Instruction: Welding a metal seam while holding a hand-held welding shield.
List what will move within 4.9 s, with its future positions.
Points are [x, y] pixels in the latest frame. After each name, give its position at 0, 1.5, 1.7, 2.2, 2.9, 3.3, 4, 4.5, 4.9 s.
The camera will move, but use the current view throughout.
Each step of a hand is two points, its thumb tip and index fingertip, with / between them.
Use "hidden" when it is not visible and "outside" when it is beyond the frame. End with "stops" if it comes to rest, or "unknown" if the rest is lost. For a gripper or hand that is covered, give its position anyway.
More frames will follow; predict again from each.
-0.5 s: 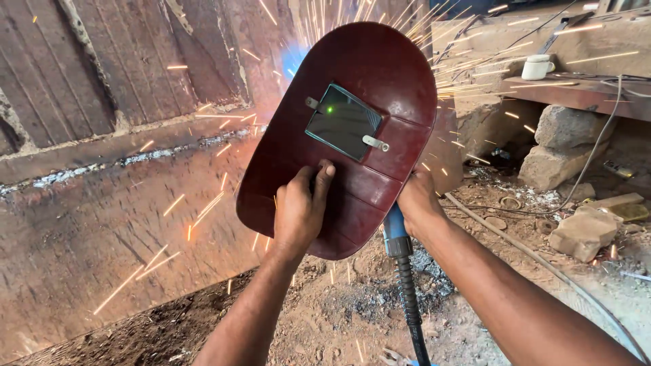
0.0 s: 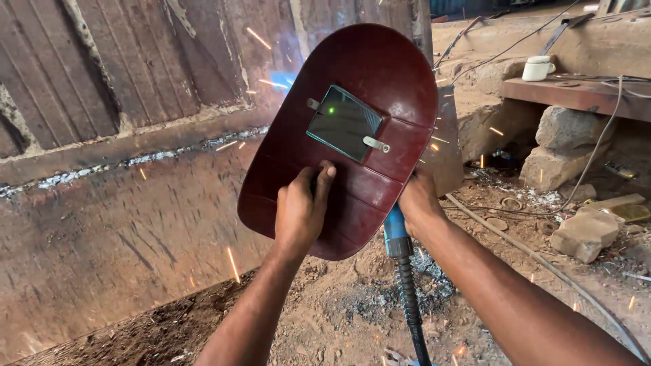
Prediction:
maroon hand-held welding shield: [342, 141] [336, 143] [330, 140] [145, 132] [322, 218] [367, 253] [346, 213] [258, 130] [270, 124]
blue-handled welding torch: [395, 219] [390, 220] [388, 222] [497, 202] [503, 241] [487, 228] [443, 205] [410, 207] [408, 210]
left hand: [331, 167]/[322, 178] [325, 168]/[317, 176] [321, 165]/[313, 175] [153, 148]/[182, 166] [329, 245]/[327, 259] [364, 275]/[354, 272] [345, 221]/[346, 232] [266, 149]/[280, 171] [281, 144]/[293, 167]
right hand: [390, 163]/[382, 170] [385, 164]/[378, 170] [387, 168]/[376, 175] [505, 162]/[501, 169] [498, 221]/[499, 228] [480, 211]/[482, 223] [445, 180]/[443, 181] [411, 170]/[393, 191] [406, 171]/[393, 195]

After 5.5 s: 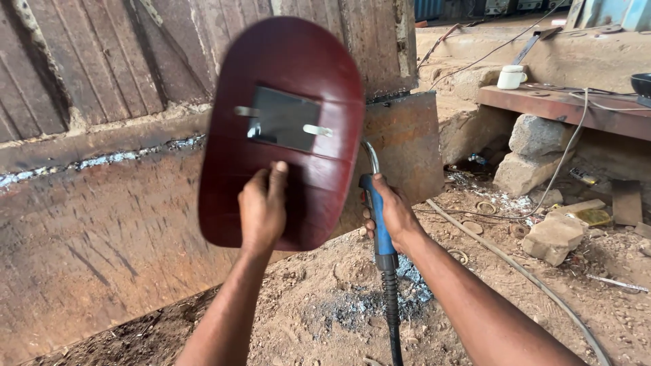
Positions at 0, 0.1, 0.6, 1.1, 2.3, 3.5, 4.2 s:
maroon hand-held welding shield: [282, 135] [300, 139] [331, 144] stops
blue-handled welding torch: [379, 216] [380, 216] [383, 229] stops
left hand: [278, 163]/[282, 182] [293, 165]/[290, 176] [321, 171]/[313, 174] stops

